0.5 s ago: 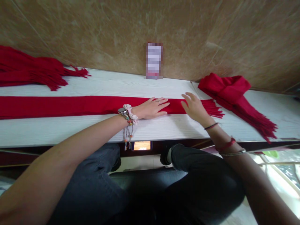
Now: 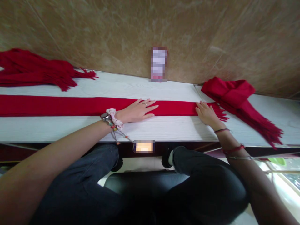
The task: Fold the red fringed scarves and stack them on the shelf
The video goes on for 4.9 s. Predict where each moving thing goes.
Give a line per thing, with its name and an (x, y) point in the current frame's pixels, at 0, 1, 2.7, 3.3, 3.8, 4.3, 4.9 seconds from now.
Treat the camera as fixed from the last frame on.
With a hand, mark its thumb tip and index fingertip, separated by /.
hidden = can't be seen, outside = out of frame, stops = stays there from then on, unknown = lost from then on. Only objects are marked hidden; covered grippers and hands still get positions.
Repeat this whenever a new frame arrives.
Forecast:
red fringed scarf: (115, 106) (122, 110) (110, 109) (110, 107) (107, 108) (118, 105) (129, 105)
left hand: (155, 115)/(158, 106) (118, 116)/(126, 108) outside (21, 119)/(36, 109) (76, 104)/(84, 96) (129, 110)/(135, 102) (134, 107)/(139, 100)
right hand: (195, 108)/(194, 102) (135, 119)/(128, 110) (51, 120)/(46, 114) (85, 122)/(79, 114) (128, 113)/(123, 103) (174, 112)/(170, 105) (183, 105)/(183, 105)

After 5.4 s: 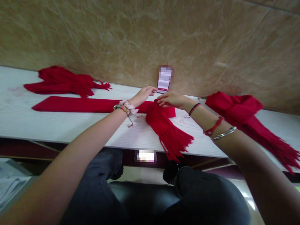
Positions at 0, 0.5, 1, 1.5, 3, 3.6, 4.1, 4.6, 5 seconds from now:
red fringed scarf: (136, 107) (134, 106) (158, 105) (160, 74) (122, 105) (121, 103) (123, 103) (125, 103) (122, 103)
left hand: (157, 90)/(161, 92) (157, 107)/(158, 105) (152, 47)/(145, 55) (94, 92)/(84, 96) (101, 85)/(99, 88) (139, 109)/(144, 104) (167, 117)/(172, 112) (167, 116)/(169, 116) (164, 115)/(167, 115)
right hand: (160, 101)/(157, 103) (169, 106)/(164, 103) (177, 84)/(176, 83) unknown

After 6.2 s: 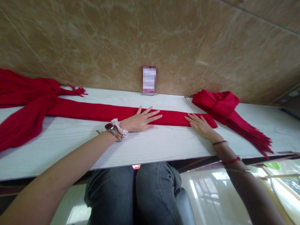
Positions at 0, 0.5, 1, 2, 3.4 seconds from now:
red fringed scarf: (101, 112) (99, 113) (98, 114) (98, 114) (100, 124)
left hand: (154, 127)/(162, 119) (152, 123)/(154, 114) (147, 124)/(150, 115) (142, 119)/(145, 112) outside/(5, 108)
right hand: (190, 123)/(185, 117) (169, 117)/(163, 110) (192, 118)/(187, 113) (177, 114)/(174, 109) (122, 125)/(116, 118)

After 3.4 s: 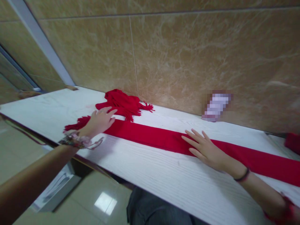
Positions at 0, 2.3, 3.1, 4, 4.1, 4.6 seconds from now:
red fringed scarf: (164, 139) (167, 138) (164, 133) (172, 136) stops
left hand: (113, 118)/(117, 112) (124, 120)/(125, 113) (188, 139)/(192, 131) (223, 156)/(225, 153) stops
right hand: (188, 149)/(180, 137) (195, 147)/(188, 136) (275, 158)/(262, 145) (262, 166)/(250, 162) (262, 168)/(252, 162) (267, 164)/(258, 165)

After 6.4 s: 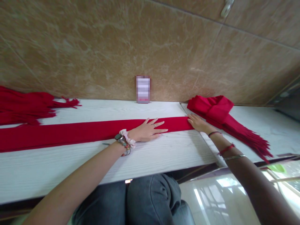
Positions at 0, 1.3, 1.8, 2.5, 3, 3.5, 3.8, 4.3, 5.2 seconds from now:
red fringed scarf: (98, 131) (107, 126) (100, 126) (103, 123) (103, 124) (104, 124) (105, 123) (105, 124) (109, 124)
left hand: (160, 136)/(167, 131) (153, 124)/(156, 119) (139, 122)/(144, 117) (137, 125)/(142, 119) (138, 124)/(142, 119) (150, 144)/(158, 139) (150, 144)/(157, 135) (150, 144)/(157, 133) (93, 121)/(93, 113)
right hand: (189, 121)/(186, 120) (204, 90)/(205, 90) (145, 122)/(152, 130) (166, 115)/(164, 115) (159, 119)/(158, 116) (169, 112)/(168, 109) (170, 111)/(169, 110) (158, 119)/(156, 112) (130, 125)/(127, 115)

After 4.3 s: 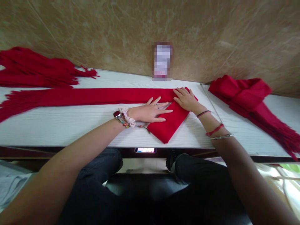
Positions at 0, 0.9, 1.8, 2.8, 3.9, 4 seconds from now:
red fringed scarf: (122, 96) (126, 97) (123, 97) (124, 96) (158, 96) (158, 95)
left hand: (165, 121)/(172, 112) (111, 91)/(110, 84) (103, 98)/(108, 92) (37, 52)/(46, 53) (143, 99)/(151, 97) (143, 99)/(151, 98)
right hand: (175, 98)/(172, 91) (147, 99)/(144, 89) (129, 111)/(125, 101) (129, 111)/(125, 100) (171, 113)/(166, 113) (172, 114)/(167, 114)

